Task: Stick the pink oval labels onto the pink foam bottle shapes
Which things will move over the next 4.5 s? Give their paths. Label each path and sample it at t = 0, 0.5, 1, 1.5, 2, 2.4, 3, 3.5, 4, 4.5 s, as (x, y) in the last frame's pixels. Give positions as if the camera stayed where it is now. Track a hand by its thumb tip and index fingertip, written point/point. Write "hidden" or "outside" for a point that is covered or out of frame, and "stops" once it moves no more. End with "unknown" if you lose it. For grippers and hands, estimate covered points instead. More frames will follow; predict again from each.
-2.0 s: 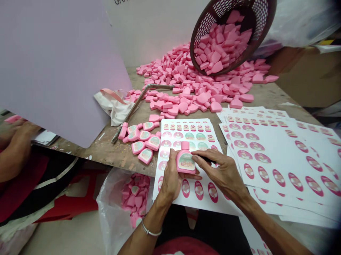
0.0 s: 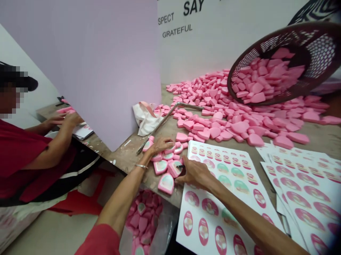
small black label-picking tool: (181, 167) (159, 199) (185, 167) (157, 180) (180, 159) (198, 143) (250, 185) (261, 222) stops
bunch of labeled pink bottles: (167, 166) (150, 198) hidden hidden hidden hidden hidden hidden hidden hidden
labeled pink bottle shape: (148, 145) (148, 145) (152, 153) (137, 190) hidden hidden hidden hidden hidden hidden
labeled pink bottle shape: hidden (167, 163) (167, 163) (147, 176) hidden hidden hidden hidden hidden hidden
pink bottle shape: hidden hidden hidden hidden (198, 136) (197, 147) (220, 182) (234, 218) stops
left hand: (174, 144)/(175, 146) (146, 186)/(149, 183) (157, 157)/(153, 149) (141, 191)/(144, 182) (166, 168)/(169, 169) (195, 148)/(200, 153) (226, 175)/(223, 178) (241, 212)/(236, 212) stops
right hand: (178, 180)/(182, 163) (166, 216)/(158, 183) (185, 169)/(185, 161) (154, 188)/(159, 178) (194, 128)/(200, 122) (196, 152)/(195, 144) (251, 187)/(249, 187) (258, 221)/(257, 224) stops

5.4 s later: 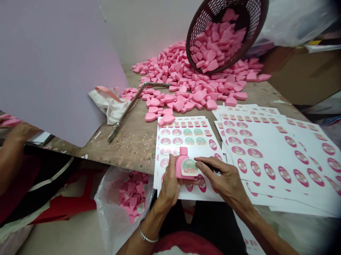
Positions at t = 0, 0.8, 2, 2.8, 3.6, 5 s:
small black label-picking tool: (212, 169) (202, 166) (178, 129) (200, 139) (205, 137) (171, 110)
pink bottle shape: (184, 165) (183, 164) (133, 133) stops
pink bottle shape: (167, 120) (167, 120) (166, 126) (181, 138) (184, 138) (142, 142)
green oval label: (201, 141) (201, 141) hidden hidden (186, 138) (142, 143)
right hand: (199, 163)/(195, 159) (194, 163)/(195, 157) (174, 130)/(174, 125) (196, 138)/(198, 139) (193, 134)/(190, 133) (170, 113)/(170, 108)

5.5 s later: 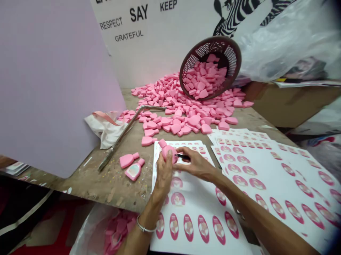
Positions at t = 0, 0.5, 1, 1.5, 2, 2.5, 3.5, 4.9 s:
small black label-picking tool: (183, 157) (212, 166) (212, 168) (213, 168) (230, 166) (221, 175) (205, 164) (196, 159)
pink bottle shape: (168, 152) (200, 173) (200, 173) (200, 173) (198, 171) (202, 174) (188, 185) (137, 186)
pink bottle shape: (148, 141) (148, 141) (148, 141) (148, 141) (148, 141) (148, 141) (148, 141) (178, 162)
green oval label: (201, 170) (201, 170) (201, 170) (202, 170) (210, 162) (200, 174) (187, 184) (136, 182)
left hand: (171, 150)/(172, 150) (202, 165)/(199, 168) (201, 165)/(199, 168) (201, 165)/(200, 168) (190, 161)/(196, 165) (186, 160)/(204, 164) (185, 172)/(187, 176) (185, 157)/(183, 158)
right hand: (178, 157)/(179, 151) (210, 166)/(210, 168) (210, 167)/(210, 169) (208, 168)/(210, 169) (217, 164)/(221, 168) (209, 171)/(204, 168) (193, 163)/(197, 158) (194, 157)/(194, 159)

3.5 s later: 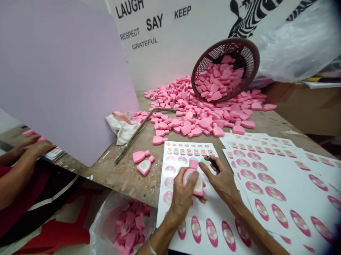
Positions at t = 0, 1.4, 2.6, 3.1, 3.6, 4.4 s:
small black label-picking tool: (213, 165) (205, 160) (213, 165) (210, 165) (210, 164) (221, 140)
pink bottle shape: (193, 178) (148, 175) stops
pink bottle shape: (159, 140) (188, 163) (191, 163) (190, 163) (189, 162) (158, 166)
green oval label: (193, 181) (147, 175) stops
green oval label: (183, 161) hidden (193, 164) (191, 165) (190, 164) (161, 169)
left hand: (192, 169)/(195, 174) (194, 156)/(192, 158) (181, 152)/(196, 158) (179, 152)/(195, 157) (182, 153)/(194, 158) (160, 160)/(161, 161)
right hand: (201, 163)/(205, 159) (203, 159)/(203, 160) (201, 161)/(198, 159) (198, 162)/(196, 160) (198, 161)/(196, 160) (210, 141)/(216, 138)

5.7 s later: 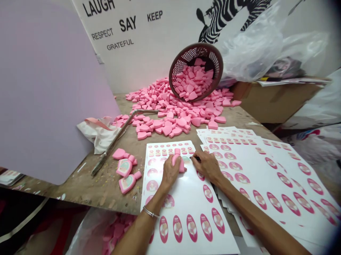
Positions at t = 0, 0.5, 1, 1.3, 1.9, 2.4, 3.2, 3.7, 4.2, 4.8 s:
small black label-picking tool: (195, 157) (197, 157) (196, 163) (195, 164) (191, 163) (193, 141) (191, 153) (244, 172) (273, 165) (190, 189)
pink bottle shape: (178, 161) (176, 160) (178, 162) (177, 162) (176, 162) (153, 165) (135, 175) stops
pink bottle shape: hidden hidden hidden hidden hidden hidden (166, 172) (167, 179) (164, 183) (167, 196)
white sheet of oval labels: (183, 193) (183, 193) (183, 193) (183, 193) (183, 193) (183, 193) (181, 194) (210, 189) (255, 185) (253, 180)
green oval label: (186, 160) (185, 158) (178, 163) (178, 164) (177, 164) (153, 166) hidden hidden hidden hidden
left hand: (182, 155)/(181, 158) (180, 154)/(179, 156) (165, 152)/(183, 156) (164, 152)/(182, 157) (176, 155)/(178, 160) (159, 159)/(155, 159) (172, 167)/(173, 172) (175, 175)/(173, 175) (170, 177)/(169, 179) (171, 189)/(173, 187)
right hand: (193, 157)/(194, 159) (191, 156)/(195, 158) (185, 161)/(183, 158) (184, 161)/(183, 158) (179, 164)/(186, 152) (186, 142)/(189, 138) (184, 160)/(183, 155) (229, 171)/(232, 173) (253, 160)/(259, 160) (186, 188)/(188, 190)

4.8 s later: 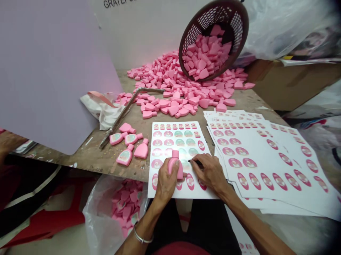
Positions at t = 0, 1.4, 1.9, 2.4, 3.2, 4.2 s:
small black label-picking tool: (196, 162) (196, 164) (197, 162) (196, 110) (206, 145) (207, 150)
pink bottle shape: (175, 166) (178, 164) (174, 165) (133, 138) (135, 145) (135, 145)
green oval label: (185, 164) (180, 168) (176, 167) (158, 158) (134, 145) (134, 145)
left hand: (179, 160)/(180, 160) (176, 158)/(181, 158) (174, 161)/(177, 161) (138, 140)/(133, 134) (192, 149)/(189, 151) (193, 147)/(190, 150)
right hand: (192, 161)/(193, 163) (184, 162)/(184, 159) (184, 170)/(189, 157) (191, 110)/(196, 110) (203, 145)/(202, 146) (203, 149)/(204, 151)

